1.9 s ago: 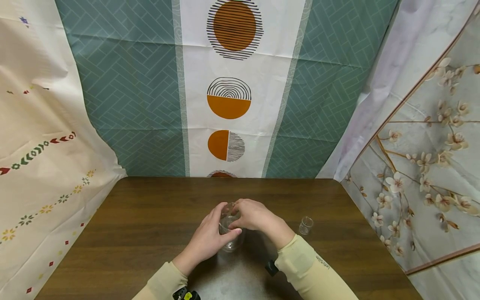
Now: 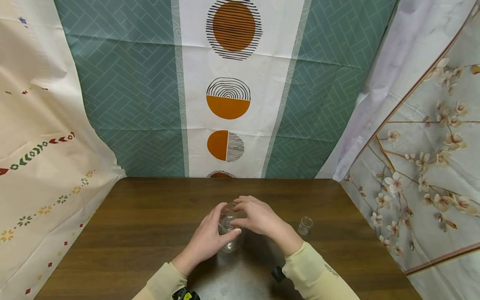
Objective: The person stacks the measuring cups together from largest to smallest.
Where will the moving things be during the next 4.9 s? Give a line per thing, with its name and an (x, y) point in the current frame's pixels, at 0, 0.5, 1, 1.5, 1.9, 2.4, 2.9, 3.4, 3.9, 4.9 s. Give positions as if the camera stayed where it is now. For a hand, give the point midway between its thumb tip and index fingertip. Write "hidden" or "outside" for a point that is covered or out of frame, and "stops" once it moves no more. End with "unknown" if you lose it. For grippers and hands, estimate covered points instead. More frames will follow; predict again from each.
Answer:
right hand: (230, 219) (232, 217) (234, 215) (238, 214) (243, 212) (247, 210) (251, 210) (258, 209) (264, 208) unknown

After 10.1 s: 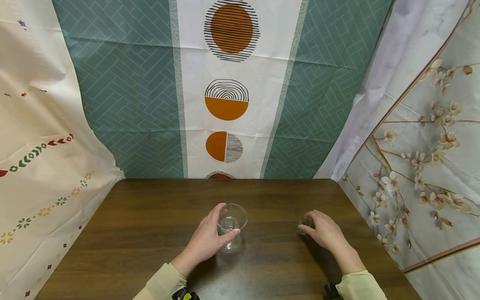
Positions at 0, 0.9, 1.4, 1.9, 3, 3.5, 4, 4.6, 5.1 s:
small clear measuring cup: (305, 225) (303, 225) (302, 224) (300, 224) (293, 222) (290, 221) (286, 220) (282, 220) (278, 219)
right hand: (300, 224) (300, 224) (298, 224) (296, 223) (289, 220) (287, 220) (283, 219) (279, 219) (275, 218)

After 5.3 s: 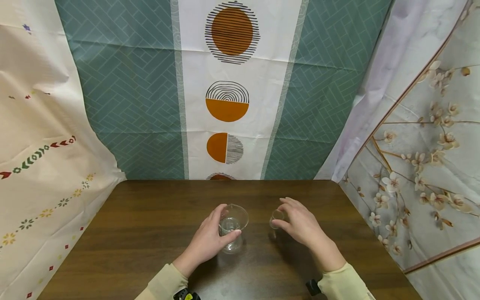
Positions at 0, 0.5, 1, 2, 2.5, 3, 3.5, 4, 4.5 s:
small clear measuring cup: (277, 219) (274, 217) (271, 215) (263, 210) (261, 208) (260, 205) (255, 205) (252, 205) (247, 206)

